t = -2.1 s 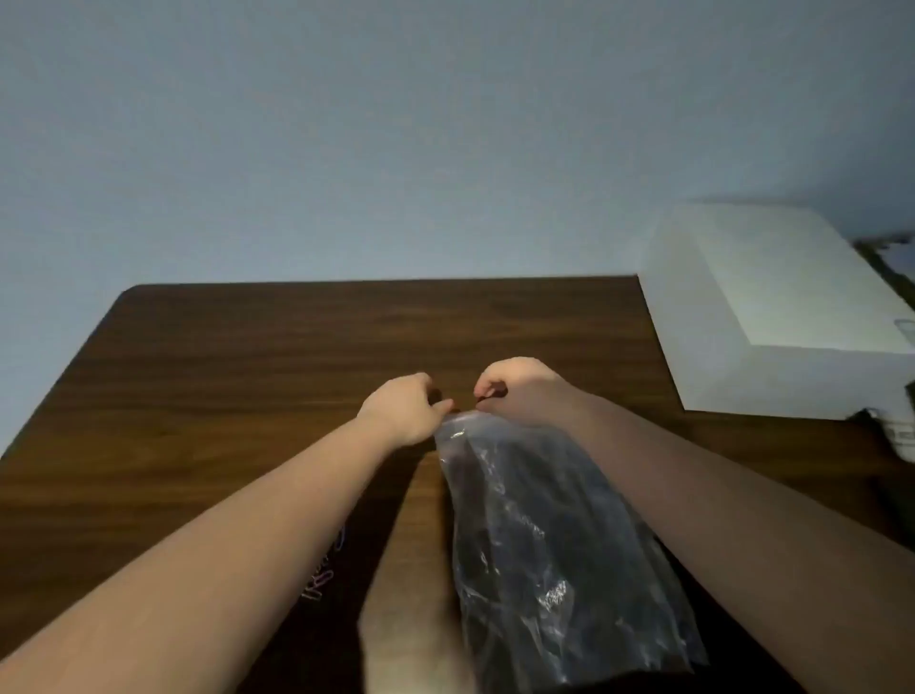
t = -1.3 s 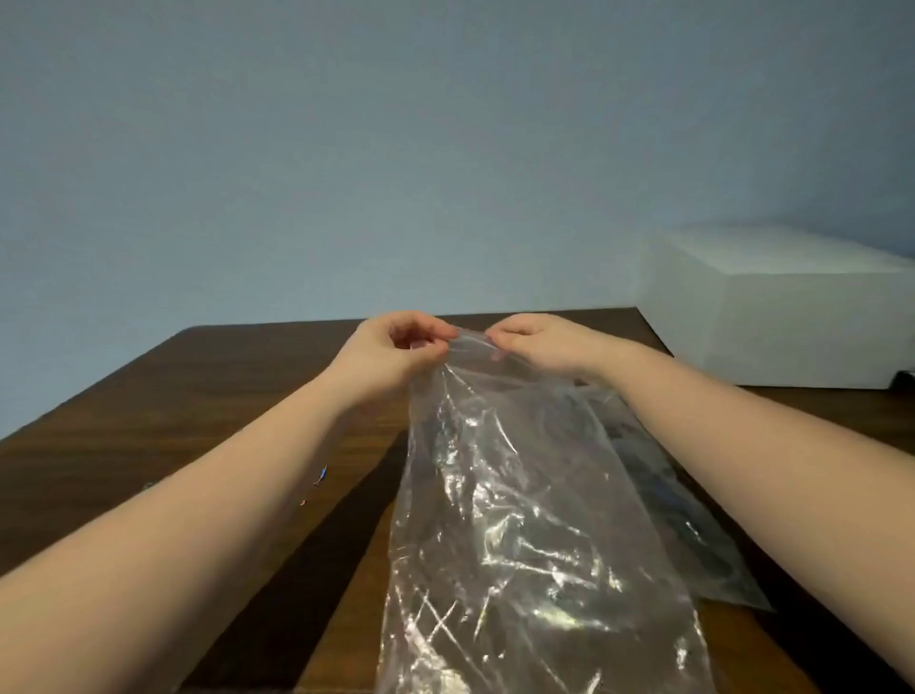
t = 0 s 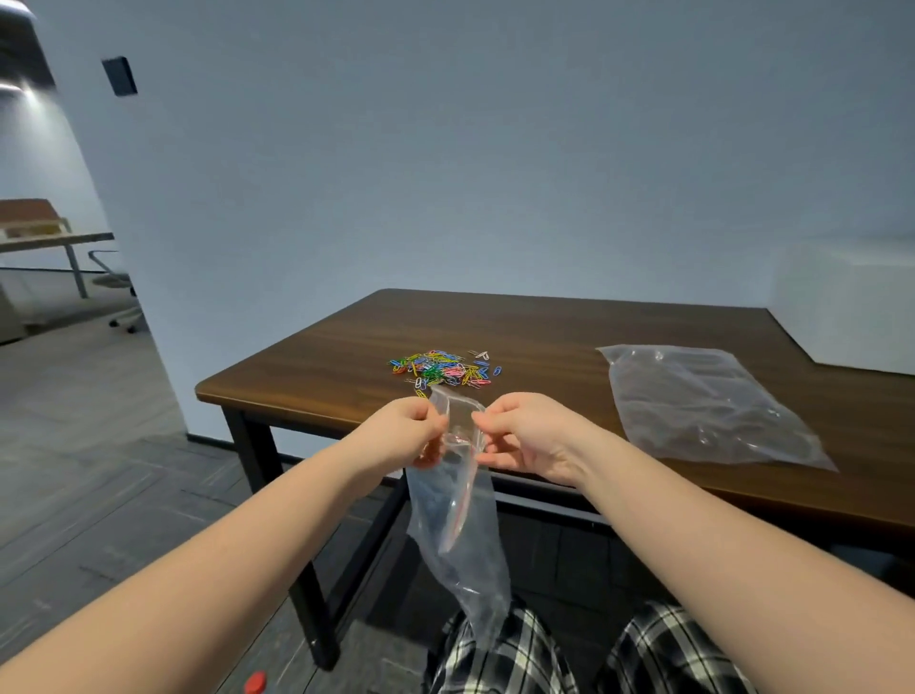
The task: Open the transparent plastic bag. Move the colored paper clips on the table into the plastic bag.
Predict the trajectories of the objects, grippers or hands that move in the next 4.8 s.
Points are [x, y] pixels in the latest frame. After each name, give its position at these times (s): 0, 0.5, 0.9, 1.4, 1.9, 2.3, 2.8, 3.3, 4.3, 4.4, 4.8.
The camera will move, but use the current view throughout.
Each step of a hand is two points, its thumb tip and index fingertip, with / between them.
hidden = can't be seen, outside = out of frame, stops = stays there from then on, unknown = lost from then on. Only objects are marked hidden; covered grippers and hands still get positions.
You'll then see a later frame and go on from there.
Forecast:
transparent zip plastic bag: [457, 515] [441, 522] [422, 516] [361, 555] [382, 578] [391, 578] [393, 564] [378, 558] [410, 524] stops
pile of colored paper clips: [445, 369] [445, 369] [445, 369] [445, 369] [445, 369] [445, 369] [445, 369] [445, 369] [417, 370] [416, 376] [419, 398]
left hand: [447, 418]/[437, 436] [353, 458]/[348, 447] [323, 452]/[341, 460] [282, 486]/[286, 508] [351, 491]/[321, 496] [346, 501]/[382, 471] [365, 523]/[379, 472] [369, 512]/[377, 458] [388, 493]/[378, 456] stops
right hand: [468, 420]/[481, 424] [505, 446]/[499, 436] [496, 434]/[465, 443] [441, 469]/[470, 480] [424, 526]/[457, 500] [446, 530]/[480, 504] [427, 503]/[443, 493] [432, 370]/[436, 383] [424, 335]/[433, 372] [425, 337]/[426, 375] [413, 343]/[409, 379]

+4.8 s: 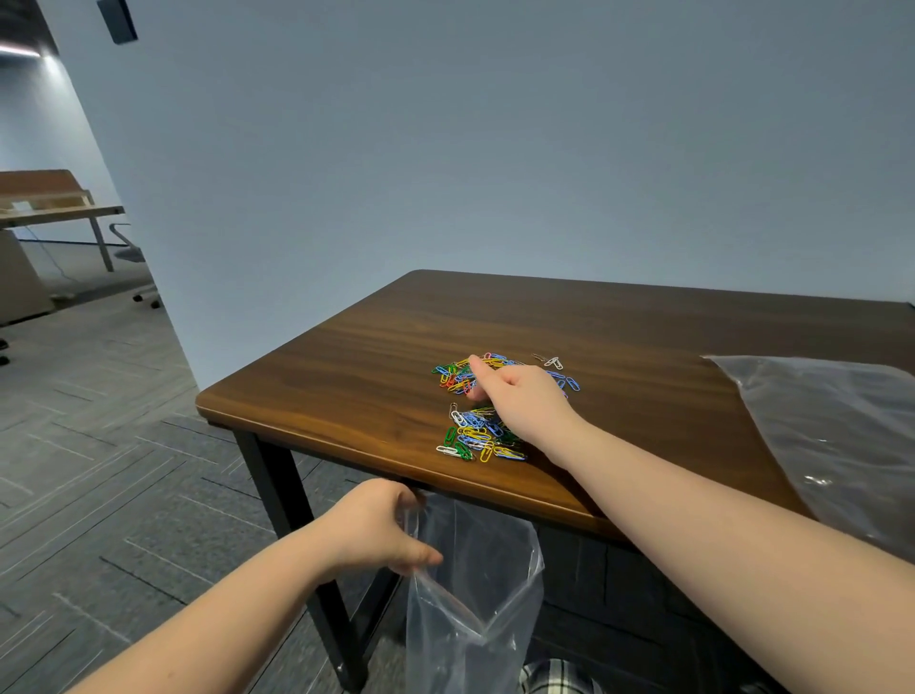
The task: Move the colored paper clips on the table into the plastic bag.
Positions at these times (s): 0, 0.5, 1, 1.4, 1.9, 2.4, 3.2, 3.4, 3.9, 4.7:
transparent zip plastic bag: [472, 601] [468, 600] [464, 605] [465, 605] [461, 609] [465, 613] [459, 609] stops
pile of colored paper clips: [482, 426] [467, 459] [470, 455] [462, 463] [456, 465] [460, 465] [447, 466] [445, 468] [476, 378] [490, 374]
left hand: [440, 559]/[424, 506] [442, 556]/[429, 502] [443, 554]/[429, 499] [441, 556]/[424, 498] [442, 557]/[431, 500] [446, 559]/[430, 499] [440, 554]/[426, 493] [436, 554]/[425, 495] [436, 551]/[425, 492] [438, 548]/[422, 479]
right hand: [474, 352]/[466, 398] [452, 372]/[453, 428] [482, 361]/[466, 420] [477, 372]/[462, 439] [475, 374]/[460, 445] [474, 363]/[446, 418] [427, 360]/[403, 428] [426, 366]/[408, 445] [420, 379]/[416, 464] [466, 367]/[433, 435]

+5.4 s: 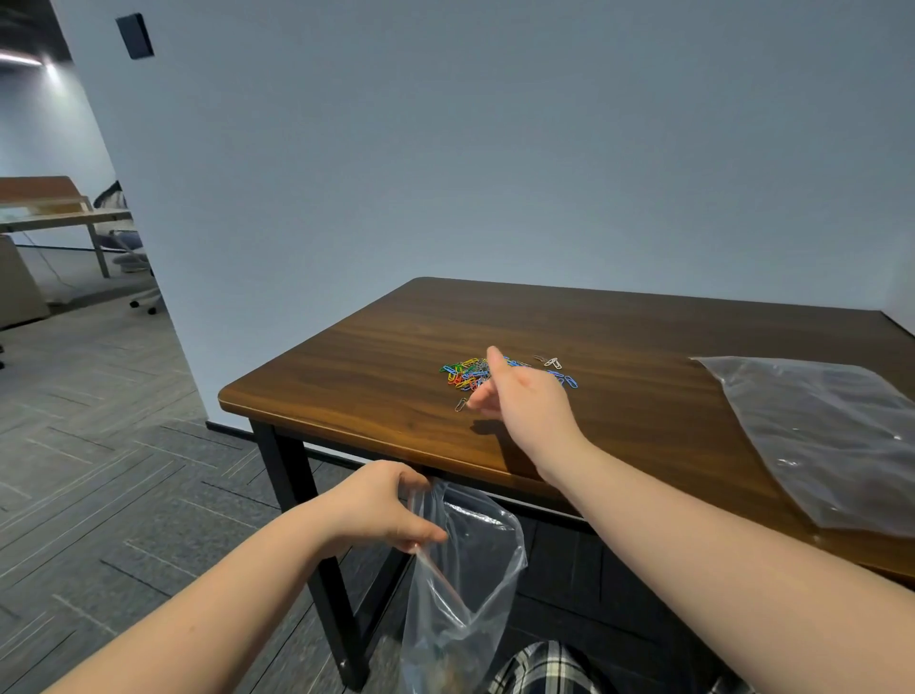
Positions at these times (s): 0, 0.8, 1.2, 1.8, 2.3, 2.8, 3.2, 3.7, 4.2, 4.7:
transparent zip plastic bag: [459, 590] [460, 561] [466, 559] [473, 558] [479, 553] [475, 547] [473, 560] [478, 575] [482, 582] [477, 589]
pile of colored paper clips: [470, 375] [471, 375] [469, 380] [475, 413] [486, 421] [486, 421] [480, 427] [494, 445] [488, 446] [473, 449]
left hand: [442, 527]/[428, 468] [445, 529]/[425, 479] [447, 532]/[435, 489] [454, 531]/[439, 489] [457, 532]/[443, 494] [452, 530]/[440, 503] [453, 531]/[438, 491] stops
right hand: [491, 349]/[468, 406] [490, 318]/[499, 348] [440, 325]/[434, 358] [439, 367]/[445, 402] [488, 330]/[474, 360] [429, 330]/[423, 361] [449, 361]/[434, 409] [527, 343]/[495, 392] [523, 364]/[481, 411] [520, 367]/[484, 394]

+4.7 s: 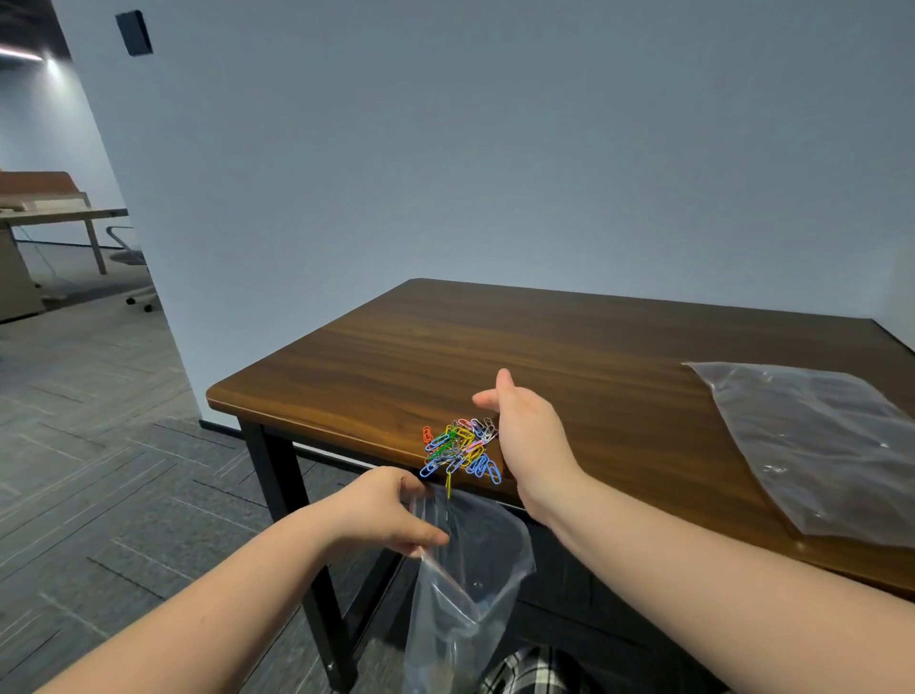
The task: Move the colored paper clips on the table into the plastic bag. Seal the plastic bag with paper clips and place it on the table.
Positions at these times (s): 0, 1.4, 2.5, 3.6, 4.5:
transparent zip plastic bag: [463, 592] [447, 597] [421, 574] [573, 293] [574, 269]
pile of colored paper clips: [462, 451] [461, 475] [418, 658] [573, 366] [562, 354]
left hand: [441, 537]/[430, 492] [436, 536]/[424, 476] [362, 457]/[410, 437] [584, 196]/[574, 201] [518, 147]/[515, 106]
right hand: [510, 369]/[473, 396] [445, 377]/[423, 459] [414, 403]/[409, 403] [631, 169]/[614, 170] [541, 158]/[542, 123]

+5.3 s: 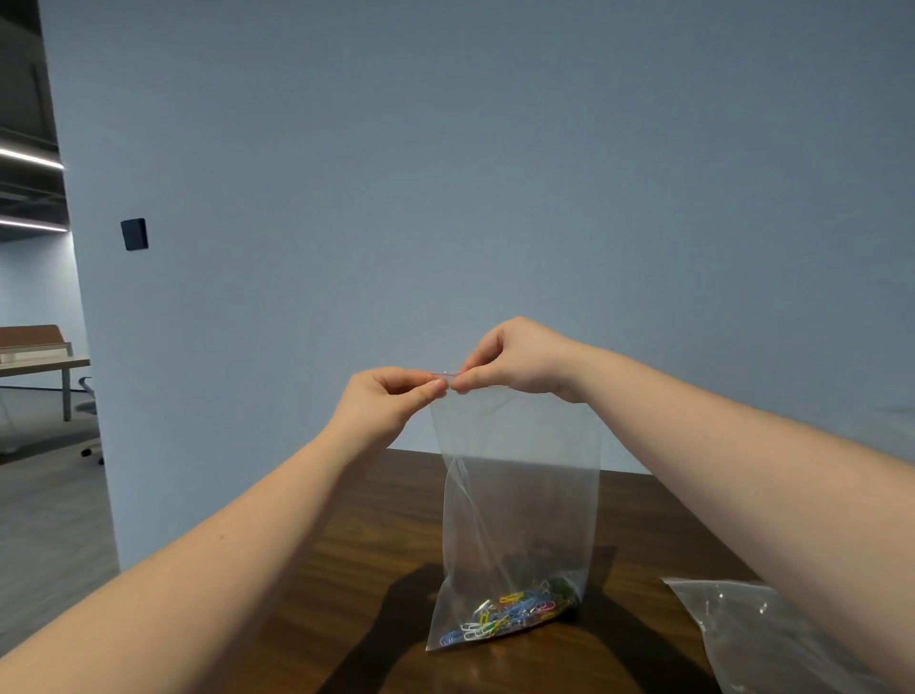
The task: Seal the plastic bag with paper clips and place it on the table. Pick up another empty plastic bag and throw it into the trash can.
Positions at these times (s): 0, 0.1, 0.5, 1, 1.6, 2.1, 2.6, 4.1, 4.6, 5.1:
transparent zip plastic bag: [518, 508] [517, 509] [513, 508] [498, 500] [506, 510] [497, 519] [503, 558] outside hidden hidden
pile of colored paper clips: [508, 612] [507, 613] [505, 612] [497, 609] [498, 613] [492, 617] [491, 616] outside hidden hidden
transparent zip plastic bag: [765, 641] [765, 641] [765, 641] [765, 641] [765, 641] [765, 641] [765, 641] outside hidden hidden
left hand: [445, 383]/[448, 381] [443, 383]/[449, 381] [443, 384]/[447, 384] [424, 375]/[424, 376] [434, 393]/[434, 399] [437, 405]/[430, 410] [493, 510]/[441, 489] outside unknown
right hand: [447, 382]/[455, 386] [444, 383]/[452, 387] [440, 384]/[450, 391] [490, 378]/[500, 392] [583, 403]/[605, 421] [567, 451]/[569, 436] [537, 520]/[588, 481] unknown

